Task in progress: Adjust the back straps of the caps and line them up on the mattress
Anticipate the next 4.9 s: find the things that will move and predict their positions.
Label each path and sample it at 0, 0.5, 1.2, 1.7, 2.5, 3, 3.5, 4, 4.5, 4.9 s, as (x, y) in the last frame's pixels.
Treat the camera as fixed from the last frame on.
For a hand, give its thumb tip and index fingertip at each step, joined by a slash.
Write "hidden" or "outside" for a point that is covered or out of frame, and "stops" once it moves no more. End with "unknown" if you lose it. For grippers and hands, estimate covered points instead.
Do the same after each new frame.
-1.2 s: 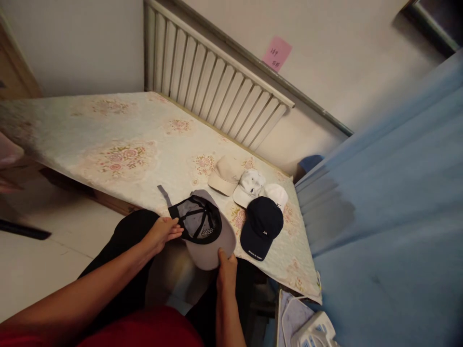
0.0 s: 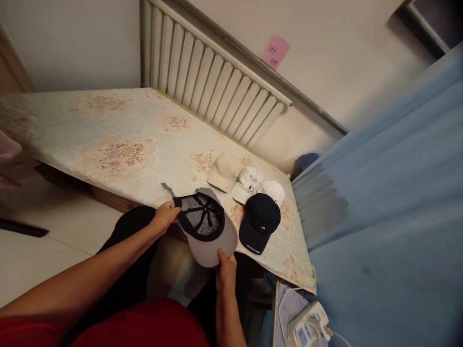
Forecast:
gray baseball cap: (206, 226) (205, 226) (206, 224) (209, 206) (206, 209) (202, 207) (200, 205) stops
left hand: (183, 210)/(174, 211) (180, 213)/(174, 210) (184, 211)/(183, 206) (188, 186)/(184, 190) (190, 179)/(189, 178) (191, 176)/(192, 177) (190, 167)/(190, 166) (189, 160)/(192, 161) (171, 150)/(188, 158) (182, 155)/(195, 162)
right hand: (220, 248)/(220, 243) (219, 249)/(218, 246) (224, 242)/(225, 235) (226, 223)/(228, 219) (231, 215)/(234, 212) (213, 189)/(214, 179) (216, 180)/(213, 177) (209, 179)/(207, 179) (212, 177)/(211, 180) (211, 176)/(211, 178)

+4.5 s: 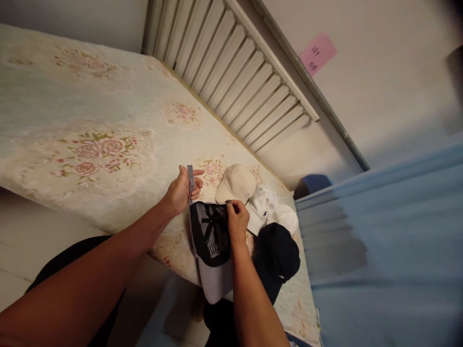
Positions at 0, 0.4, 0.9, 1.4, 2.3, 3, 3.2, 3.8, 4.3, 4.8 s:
left hand: (183, 161)/(204, 173) (198, 170)/(213, 182) (214, 195)/(212, 197) (221, 204)/(216, 208) (222, 205)/(216, 208) (220, 204)/(221, 200) (223, 207)/(221, 204) (218, 205)/(216, 204) (219, 202)/(215, 204) (218, 216)/(217, 217)
right hand: (231, 203)/(227, 205) (230, 202)/(228, 203) (232, 200)/(231, 202) (230, 203)/(231, 198) (228, 204)/(228, 205) (226, 208)/(221, 206) (228, 201)/(222, 209) (232, 198)/(229, 202) (234, 204)/(230, 208) (202, 209)/(201, 208)

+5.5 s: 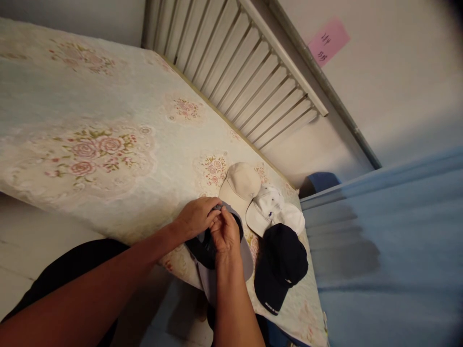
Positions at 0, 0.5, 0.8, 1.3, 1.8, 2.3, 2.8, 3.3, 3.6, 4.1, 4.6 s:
left hand: (218, 211)/(221, 209) (197, 195)/(200, 197) (201, 196)/(204, 194) (211, 217)/(217, 214) (213, 210)/(211, 208) (214, 207)/(211, 209) (214, 214)/(211, 211) (212, 217)/(209, 218) stops
right hand: (222, 207)/(222, 208) (224, 204)/(221, 204) (218, 206)/(215, 207) (209, 216)/(213, 219) (218, 215)/(222, 220) (216, 216)/(220, 215) (215, 217)/(219, 216) (216, 217)/(223, 222) (216, 217)/(224, 223) (214, 217)/(220, 221) (213, 218)/(218, 218)

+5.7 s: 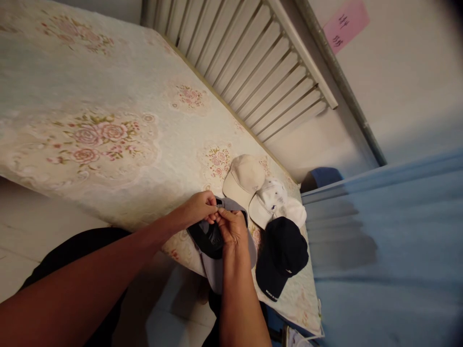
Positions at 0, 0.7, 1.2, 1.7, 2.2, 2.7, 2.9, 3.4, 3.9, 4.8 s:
right hand: (218, 208)/(222, 213) (219, 209)/(223, 210) (220, 208)/(224, 212) (222, 209)/(225, 212) (219, 210)/(223, 212) (220, 211)/(224, 215) (221, 211)/(224, 212) (221, 212)/(226, 219) (221, 212)/(229, 220) (225, 211)/(222, 216)

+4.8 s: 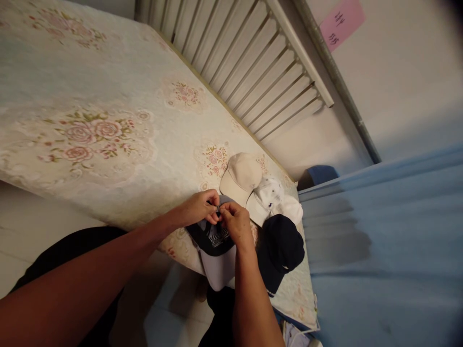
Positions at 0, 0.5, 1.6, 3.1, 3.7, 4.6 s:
left hand: (220, 210)/(217, 205) (218, 213)/(217, 209) (217, 211)/(217, 206) (220, 212)/(216, 215) (217, 201)/(216, 202) (180, 224)/(180, 209)
right hand: (222, 209)/(219, 214) (217, 210)/(217, 216) (224, 215)/(221, 221) (228, 207)/(229, 213) (226, 236)/(221, 232) (217, 250)/(210, 242)

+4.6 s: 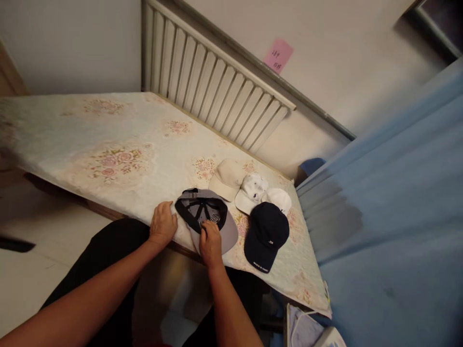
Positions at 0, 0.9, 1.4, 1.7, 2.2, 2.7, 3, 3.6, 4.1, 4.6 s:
left hand: (175, 213)/(174, 203) (178, 222)/(180, 214) (179, 225)/(180, 217) (179, 224)/(180, 217) (179, 225)/(180, 219) (179, 225)/(180, 218) (179, 225)/(180, 218) (178, 226)/(180, 218) (179, 229)/(180, 214) (203, 249)/(216, 243)
right hand: (205, 230)/(199, 225) (223, 273)/(218, 271) (223, 280)/(217, 279) (225, 284)/(219, 282) (229, 282)/(223, 282) (230, 281)/(225, 281) (233, 283)/(228, 282) (224, 285)/(219, 285) (222, 283)/(217, 281) (220, 278)/(216, 277)

